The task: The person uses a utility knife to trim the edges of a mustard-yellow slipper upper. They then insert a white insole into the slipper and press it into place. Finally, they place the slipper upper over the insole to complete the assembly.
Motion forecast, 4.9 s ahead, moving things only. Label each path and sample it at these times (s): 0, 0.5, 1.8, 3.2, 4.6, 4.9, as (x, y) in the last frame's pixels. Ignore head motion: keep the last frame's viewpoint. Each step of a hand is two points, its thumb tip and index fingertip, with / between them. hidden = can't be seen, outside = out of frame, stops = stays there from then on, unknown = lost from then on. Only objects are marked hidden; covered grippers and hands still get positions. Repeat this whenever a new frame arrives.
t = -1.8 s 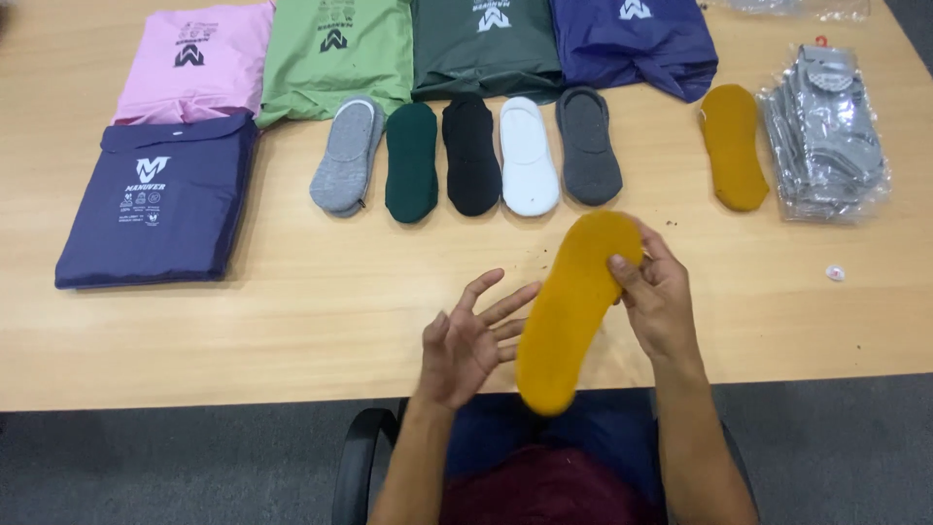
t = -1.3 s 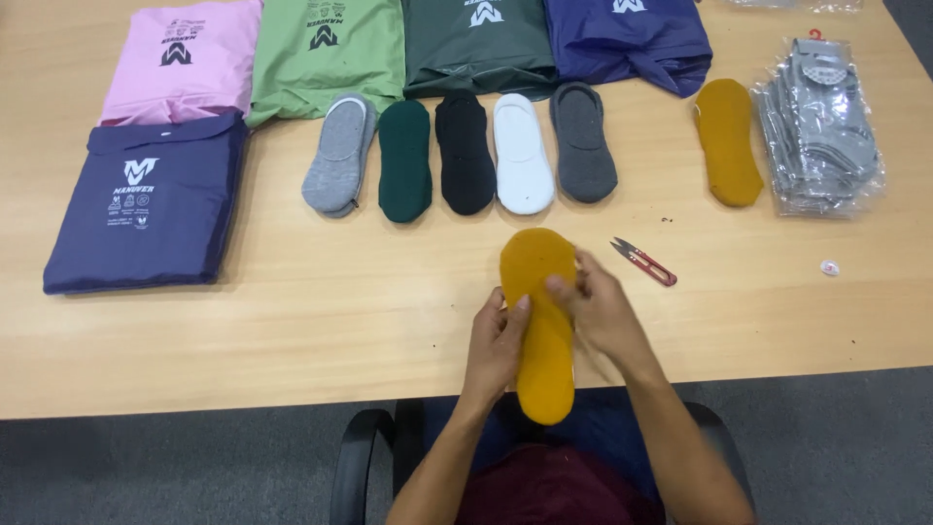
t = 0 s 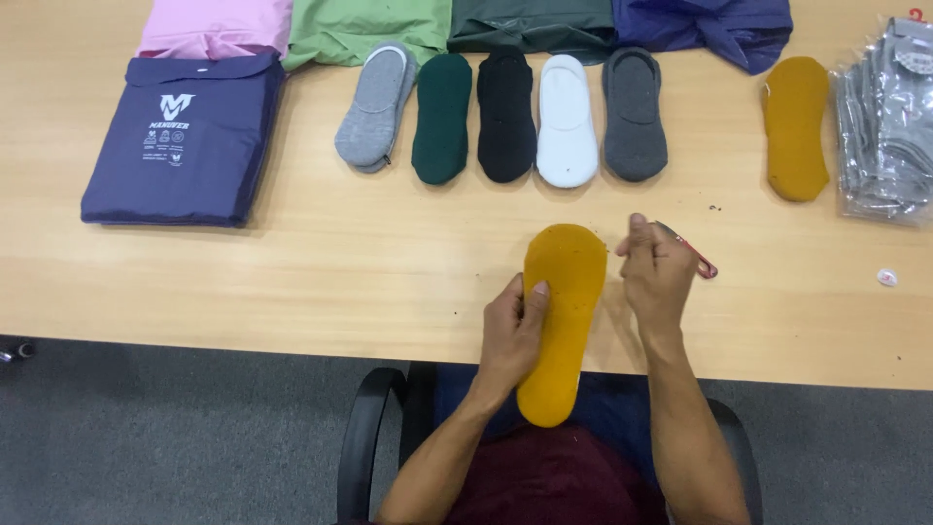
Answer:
mustard-yellow no-show sock: (560, 322) (554, 321) (589, 255) (548, 288) (588, 338) (590, 344)
mustard-yellow no-show sock: hidden hidden (570, 297) (581, 301) (617, 264) (632, 269)
left hand: (546, 277)/(559, 300) (542, 276)/(553, 296) (566, 294)/(578, 267) (529, 248)/(552, 255) (567, 254)/(548, 205) (603, 309)/(616, 274)
right hand: (634, 215)/(617, 255) (597, 232)/(594, 255) (614, 233)/(651, 189) (589, 293)/(609, 290) (647, 255)/(646, 222) (654, 261)/(665, 229)

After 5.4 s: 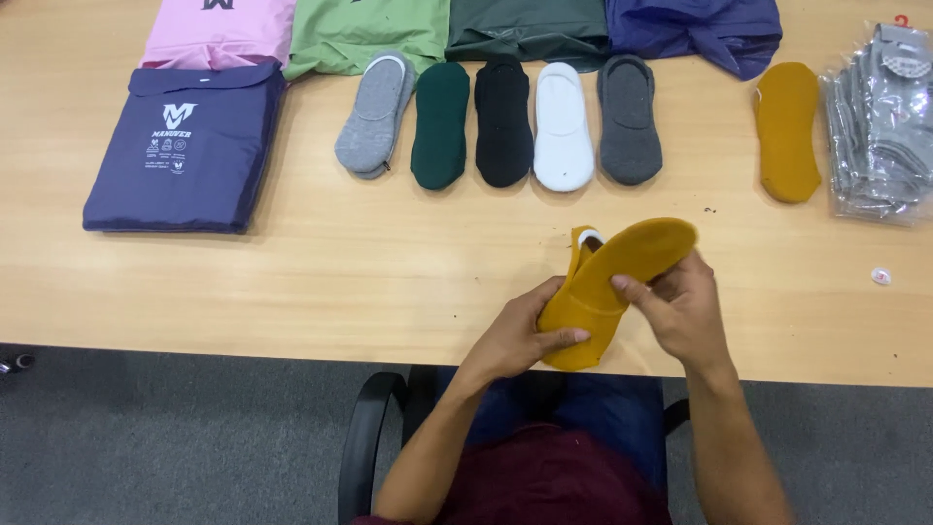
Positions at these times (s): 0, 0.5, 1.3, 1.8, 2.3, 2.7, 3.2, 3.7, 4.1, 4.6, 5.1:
mustard-yellow no-show sock: (577, 327) (526, 270) (550, 258) (468, 187) (476, 244) (443, 240) (431, 245) stops
mustard-yellow no-show sock: (624, 270) (608, 297) (590, 334) (586, 317) (622, 289) (620, 293) (596, 289) (572, 281) (584, 246) (558, 237) (557, 250)
left hand: (590, 337)/(591, 287) (482, 239)/(505, 234) (515, 177)/(528, 187) (434, 134)/(462, 166) (461, 154)/(473, 178) (422, 184)/(417, 179) (466, 207)/(443, 198) (529, 212)/(535, 215) (560, 252)/(559, 229) (567, 242)/(572, 236) (547, 246)/(551, 247)
right hand: (618, 287)/(636, 237) (672, 331)/(646, 275) (587, 334)/(577, 312) (595, 350)/(591, 320) (637, 300)/(629, 272) (633, 299)/(626, 273) (608, 297)/(602, 271) (584, 321)/(578, 308) (576, 327)/(578, 312) (578, 324)/(587, 314) (579, 326)/(583, 340)

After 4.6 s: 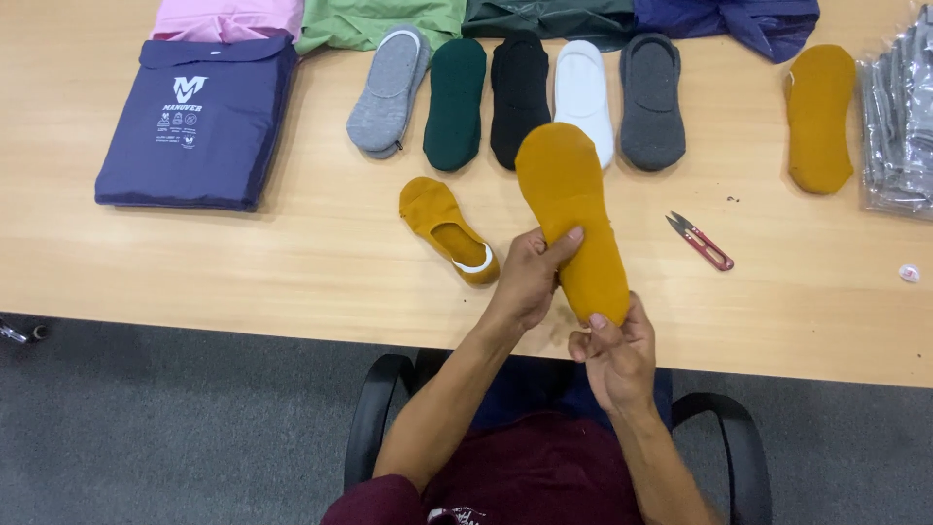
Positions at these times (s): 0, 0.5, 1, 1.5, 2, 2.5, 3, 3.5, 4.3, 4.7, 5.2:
mustard-yellow no-show sock: (574, 223) (573, 236) (561, 238) (568, 217) (566, 235) (583, 260) (578, 250) (579, 247) (566, 211) (589, 229) (559, 250)
white insole-shaped insert: hidden hidden (623, 271) (611, 284) (628, 294) (630, 326) (619, 336) (609, 347) (824, 278) stops
left hand: (584, 228)/(589, 222) (563, 232)/(566, 233) (585, 261)/(583, 255) (570, 227)/(569, 230) (541, 194)/(559, 191) (560, 181)/(569, 189) (542, 158)/(548, 157) (550, 157)/(554, 152) (544, 146)/(556, 141) (553, 156)/(572, 151) (523, 179)/(520, 163)
right hand: (592, 313)/(602, 303) (593, 315)/(596, 329) (602, 291)/(614, 289) (624, 313)/(598, 289) (616, 326)/(617, 304) (607, 338)/(612, 312) (604, 355)/(607, 336) (603, 348)/(593, 330) (837, 286)/(879, 267) (593, 292)/(589, 249) (571, 303)/(580, 256)

